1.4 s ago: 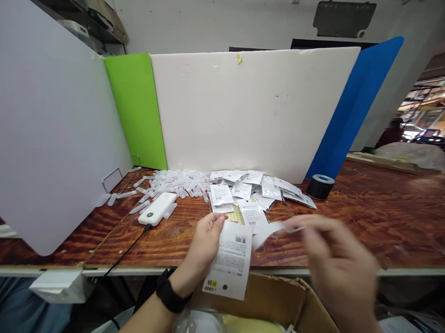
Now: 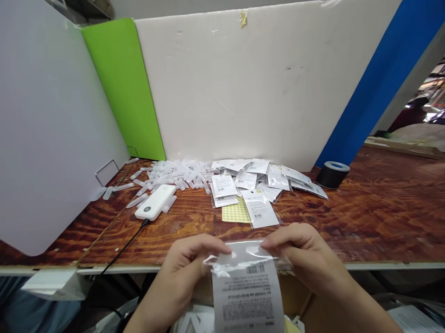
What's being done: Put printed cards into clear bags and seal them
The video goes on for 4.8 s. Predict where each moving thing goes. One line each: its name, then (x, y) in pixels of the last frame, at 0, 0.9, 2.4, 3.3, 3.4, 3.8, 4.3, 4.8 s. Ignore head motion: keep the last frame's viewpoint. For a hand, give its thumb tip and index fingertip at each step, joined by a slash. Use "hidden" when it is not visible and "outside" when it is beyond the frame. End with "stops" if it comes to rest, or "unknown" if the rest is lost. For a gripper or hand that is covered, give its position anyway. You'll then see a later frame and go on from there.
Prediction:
printed card in clear bag: (247, 291) (243, 300) (225, 285) (188, 273) (196, 270) (200, 272) (185, 254) (188, 260)
printed card in clear bag: (260, 209) (260, 209) (260, 209) (260, 209) (260, 209) (255, 208) (258, 197) (220, 256)
left hand: (218, 248)/(226, 249) (218, 269)/(207, 262) (204, 237)/(218, 239) (167, 259)/(198, 235) (188, 283)/(210, 246) (202, 274)/(212, 254) (180, 246)/(184, 234) (170, 222)/(171, 196)
right hand: (267, 248)/(263, 244) (261, 257)/(260, 250) (245, 244)/(235, 235) unknown

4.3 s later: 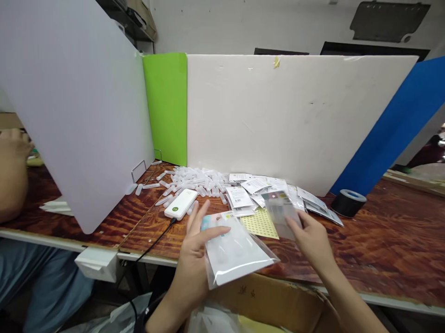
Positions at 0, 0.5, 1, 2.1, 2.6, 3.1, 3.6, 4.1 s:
printed card in clear bag: (233, 248) (235, 253) (247, 240) (276, 239) (275, 244) (274, 235) (267, 259) (218, 231)
printed card in clear bag: (282, 213) (264, 252) (264, 242) (288, 243) (289, 248) (287, 238) (276, 260) (227, 221)
printed card in clear bag: hidden hidden hidden hidden hidden hidden (265, 198) (245, 189)
left hand: (229, 241)/(231, 232) (223, 220)/(216, 199) (255, 199)/(250, 203) (281, 217)/(271, 208) (271, 213)/(268, 212) (278, 216)/(273, 209) (271, 240)/(261, 220) (210, 218)/(213, 214)
right hand: (287, 217)/(281, 210) (269, 241)/(251, 228) (269, 231)/(259, 224) (292, 219)/(285, 220) (284, 218)/(274, 221) (288, 220)/(275, 214) (272, 203)/(270, 202) (246, 194)/(243, 193)

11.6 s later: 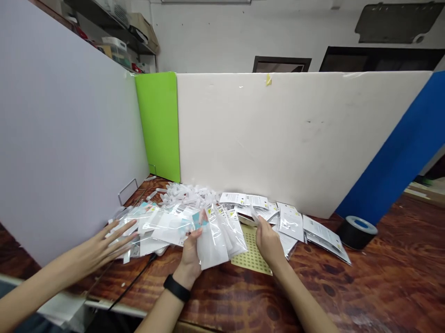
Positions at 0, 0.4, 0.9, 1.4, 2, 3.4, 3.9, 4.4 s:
printed card in clear bag: (211, 240) (211, 237) (294, 240) (321, 203) (322, 206) (331, 214) (297, 221) (297, 221)
printed card in clear bag: (235, 229) (244, 227) (306, 240) hidden hidden hidden hidden hidden
printed card in clear bag: (249, 218) (263, 220) (333, 251) hidden hidden hidden hidden hidden
printed card in clear bag: (234, 199) (234, 199) (234, 199) (234, 199) (243, 202) (264, 216) (250, 225) (250, 225)
unsealed clear bag with card: hidden (195, 242) (195, 242) (195, 242) (195, 242) (195, 242) (195, 242) (194, 261)
left hand: (204, 227)/(206, 216) (205, 224)/(209, 213) (281, 222)/(281, 218) (301, 193)/(300, 191) (258, 205)/(252, 198) (271, 215)/(266, 209) unknown
right hand: (260, 225)/(255, 217) (268, 223)/(262, 221) (324, 247)/(314, 240) (323, 214)/(341, 213) (305, 221)/(314, 210) (315, 222)/(338, 214) unknown

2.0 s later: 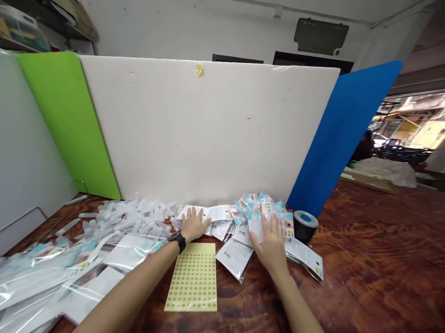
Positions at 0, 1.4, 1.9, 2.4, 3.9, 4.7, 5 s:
printed card in clear bag: (263, 215) (271, 224) (234, 242) stops
printed card in clear bag: (195, 216) (217, 228) (200, 244) stops
unsealed clear bag with card: (90, 296) (90, 296) (90, 296) outside hidden outside (141, 332)
left hand: (209, 218)/(204, 209) (221, 228)/(217, 221) unknown
right hand: (253, 230)/(262, 215) (263, 230)/(282, 216) unknown

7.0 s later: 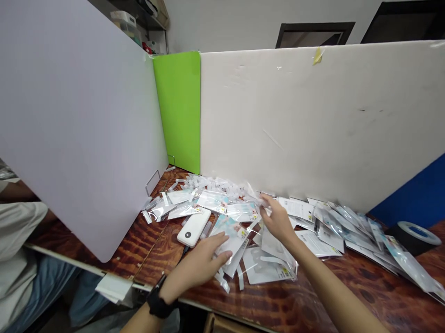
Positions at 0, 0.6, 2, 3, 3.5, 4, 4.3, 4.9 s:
bunch of unsealed bags with cards: (174, 203) (174, 203) (187, 190) (234, 229) (233, 232) (221, 252) stops
printed card in clear bag: hidden hidden hidden (251, 202) (249, 199) (282, 216) (278, 263) outside
left hand: (231, 253)/(231, 237) (164, 219)/(173, 198) (181, 204)/(185, 194) (237, 249)/(239, 231) (242, 251)/(244, 234) (273, 224)/(247, 189) (279, 240)/(280, 228) outside
right hand: (262, 207)/(256, 196) (247, 215)/(238, 205) (267, 212)/(256, 201) (244, 202)/(245, 201) (254, 192)/(254, 191) (273, 207)/(260, 216) (288, 253)/(269, 246) outside/(325, 328)

